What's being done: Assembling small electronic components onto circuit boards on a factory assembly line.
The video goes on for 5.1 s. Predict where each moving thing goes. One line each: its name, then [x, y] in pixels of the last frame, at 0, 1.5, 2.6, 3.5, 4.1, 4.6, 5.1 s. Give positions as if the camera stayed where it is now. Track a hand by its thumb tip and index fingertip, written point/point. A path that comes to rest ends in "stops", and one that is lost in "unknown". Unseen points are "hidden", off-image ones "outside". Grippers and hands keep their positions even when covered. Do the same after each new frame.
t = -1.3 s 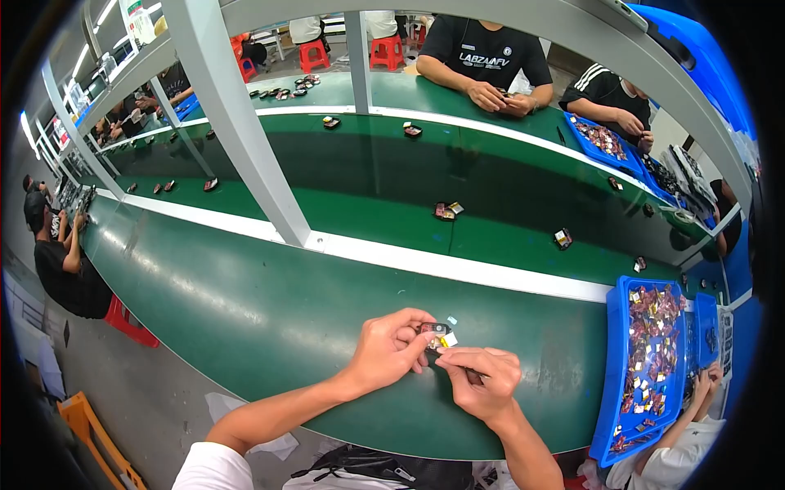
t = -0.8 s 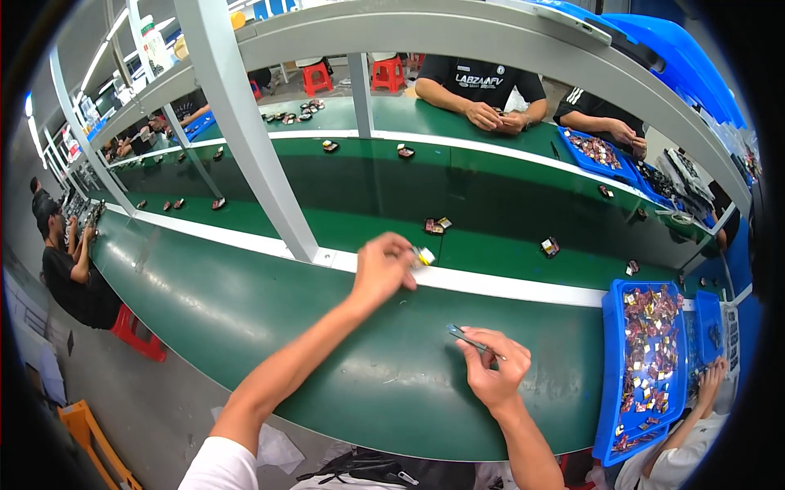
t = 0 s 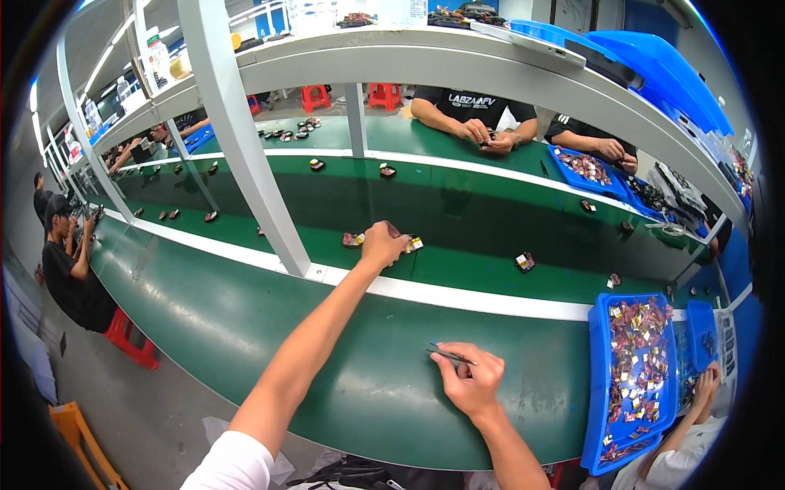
black tweezers: [451, 356] [467, 350] [466, 363] [462, 362] [456, 368] [454, 375] [458, 356]
small black circuit module with battery: [408, 244] [426, 341] [427, 338] [423, 340] [427, 340] [426, 345] [370, 245]
left hand: [407, 239]/[396, 241] [422, 346]/[424, 339] [422, 340]/[433, 335] [420, 342]/[430, 338] [424, 342]/[434, 338] [423, 352]/[430, 342] [364, 242]/[360, 235]
right hand: [438, 355]/[446, 350] [449, 354]/[455, 348] [447, 358]/[453, 357] [443, 361]/[450, 355] [439, 363]/[445, 361] [434, 368]/[437, 368] [445, 350]/[452, 346]

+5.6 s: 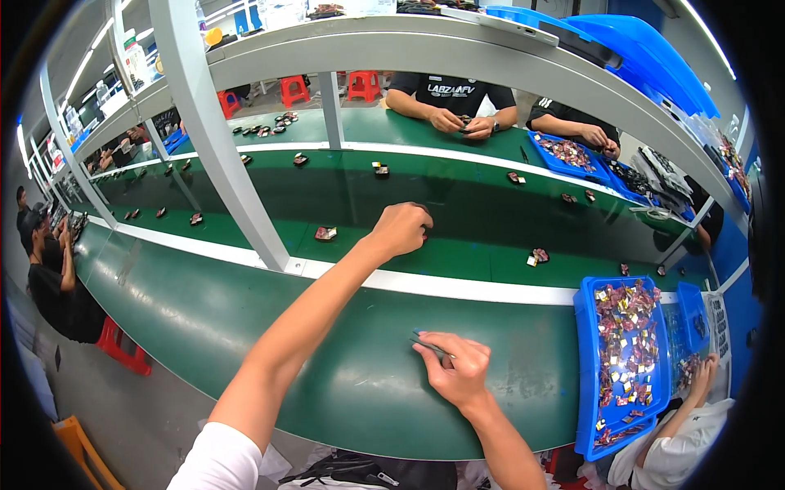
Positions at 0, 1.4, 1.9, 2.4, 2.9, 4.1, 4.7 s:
black tweezers: [433, 348] [452, 336] [441, 346] [440, 347] [439, 345] [444, 354] [440, 356]
small black circuit module with battery: [422, 229] [393, 323] [394, 341] [391, 333] [392, 333] [400, 342] [398, 342]
left hand: [417, 227]/[425, 224] [388, 313]/[390, 311] [399, 341]/[400, 335] [390, 333]/[389, 327] [393, 339]/[390, 329] [393, 338]/[404, 334] [393, 340]/[403, 333]
right hand: [422, 344]/[427, 341] [437, 340]/[444, 332] [423, 352]/[429, 345] [424, 350]/[430, 342] [423, 348]/[429, 340] [421, 355]/[428, 352] [417, 355]/[424, 350]

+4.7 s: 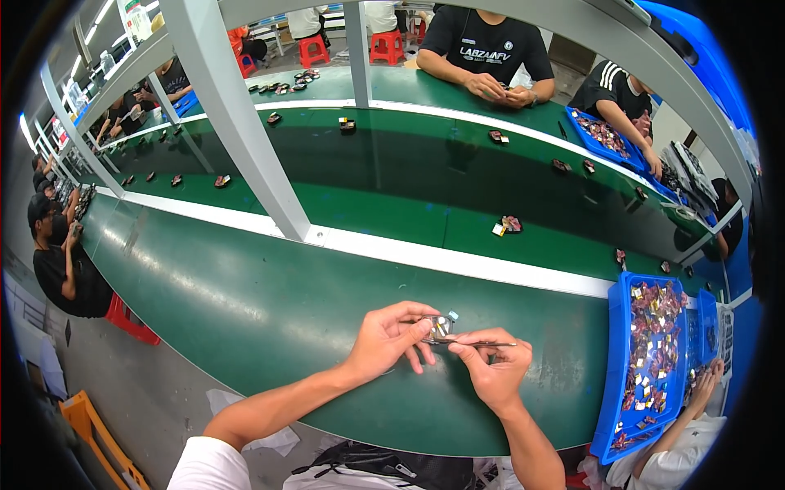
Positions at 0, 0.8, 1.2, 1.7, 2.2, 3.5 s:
black tweezers: [478, 344] [472, 347] [468, 363] [466, 362] [463, 362] [468, 339]
small black circuit module with battery: [437, 328] [435, 329] [435, 332] [434, 333] [433, 331] [358, 191]
small black circuit module with battery: [508, 225] [508, 225] [508, 225] [508, 225] [508, 225] [438, 215]
left hand: [428, 324]/[438, 315] [427, 323]/[435, 314] [431, 324]/[437, 316] [431, 329]/[434, 317] [426, 325]/[432, 317] [435, 207]/[429, 202]
right hand: [453, 342]/[462, 337] [450, 345]/[459, 340] [448, 352]/[448, 353] [446, 351]/[447, 354] [443, 350]/[444, 351] [455, 335]/[462, 332]

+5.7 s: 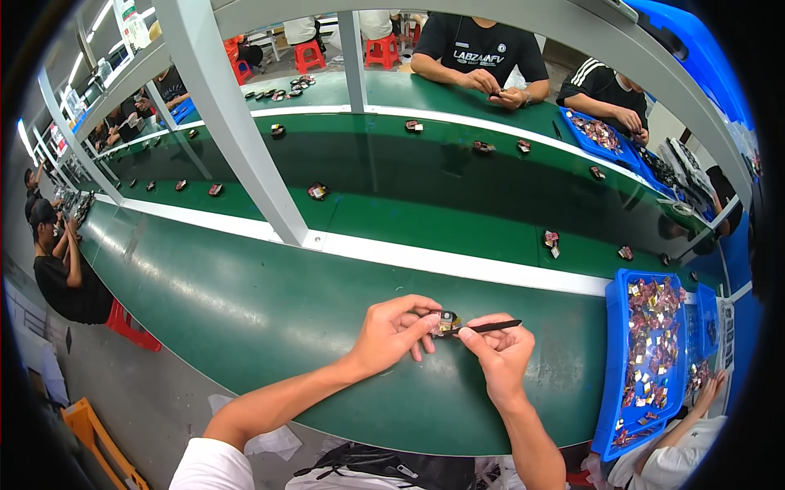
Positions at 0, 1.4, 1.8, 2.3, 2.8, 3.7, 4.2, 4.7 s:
black tweezers: [486, 327] [482, 340] [481, 342] [480, 343] [479, 342] [471, 356] [463, 359] [463, 330]
small black circuit module with battery: [445, 325] [441, 323] [442, 321] [441, 321] [440, 321] [440, 323] [438, 327] [365, 204]
left hand: [433, 320]/[438, 309] [431, 319]/[439, 308] [430, 319]/[437, 307] [429, 320]/[437, 308] [429, 321]/[435, 310] [429, 317]/[435, 309] [431, 324]/[434, 315] [368, 199]/[360, 194]
right hand: [465, 330]/[471, 323] [458, 337]/[465, 334] [456, 337]/[465, 335] [456, 338]/[465, 335] [456, 338]/[464, 334] [446, 347]/[453, 345] [443, 347]/[444, 348] [456, 325]/[463, 321]

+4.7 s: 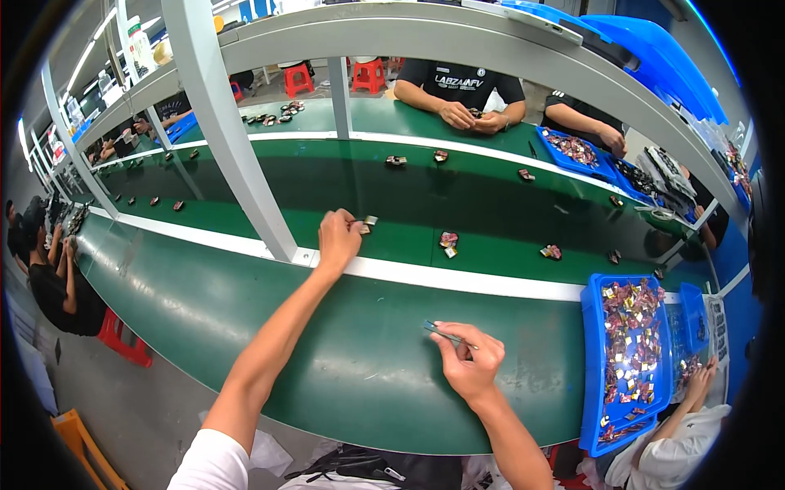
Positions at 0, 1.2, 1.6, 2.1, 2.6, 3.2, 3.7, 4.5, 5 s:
black tweezers: [451, 337] [475, 328] [467, 334] [470, 332] [470, 331] [472, 332] [472, 340] stops
small black circuit module with battery: [449, 243] [432, 307] [426, 320] [428, 318] [429, 319] [431, 325] [433, 331] stops
left hand: [365, 222]/[358, 217] [423, 296]/[422, 296] [420, 322]/[419, 315] [421, 325]/[420, 315] [423, 327]/[421, 315] [423, 324]/[429, 317] [423, 325]/[435, 320] stops

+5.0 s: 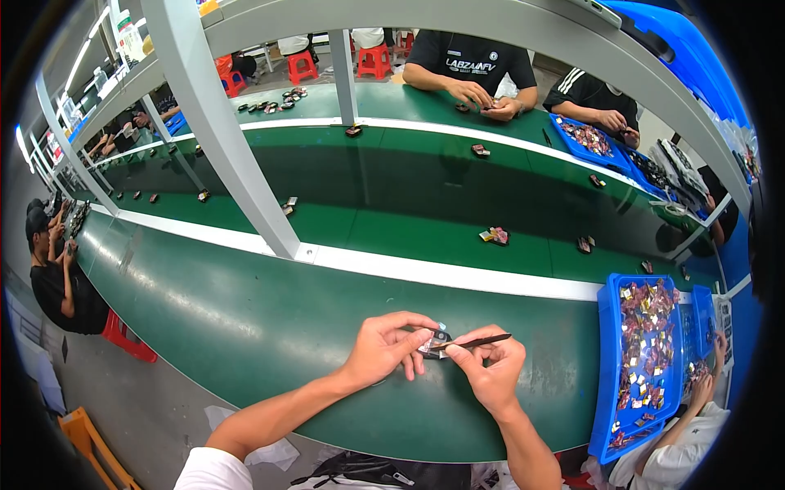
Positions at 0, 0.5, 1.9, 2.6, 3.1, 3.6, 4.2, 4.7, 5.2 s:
black tweezers: [475, 342] [470, 348] [460, 367] [467, 347] [468, 338] [462, 340] [461, 339] [475, 330] [471, 336]
small black circuit module with battery: [434, 343] [429, 336] [433, 341] [448, 310] [382, 191] [350, 219] stops
small black circuit module with battery: [495, 235] [495, 235] [495, 235] [495, 235] [495, 235] [435, 230] [422, 229] [411, 304] [419, 331]
left hand: [426, 333]/[435, 327] [420, 327]/[429, 320] [427, 337]/[429, 328] [425, 294]/[429, 286] [383, 196]/[376, 189] [412, 222]/[408, 221] [416, 223]/[399, 233] [398, 287]/[398, 290] [414, 326]/[420, 319]
right hand: [451, 347]/[458, 341] [446, 349]/[455, 341] [439, 356]/[439, 358] [450, 338]/[457, 336] stops

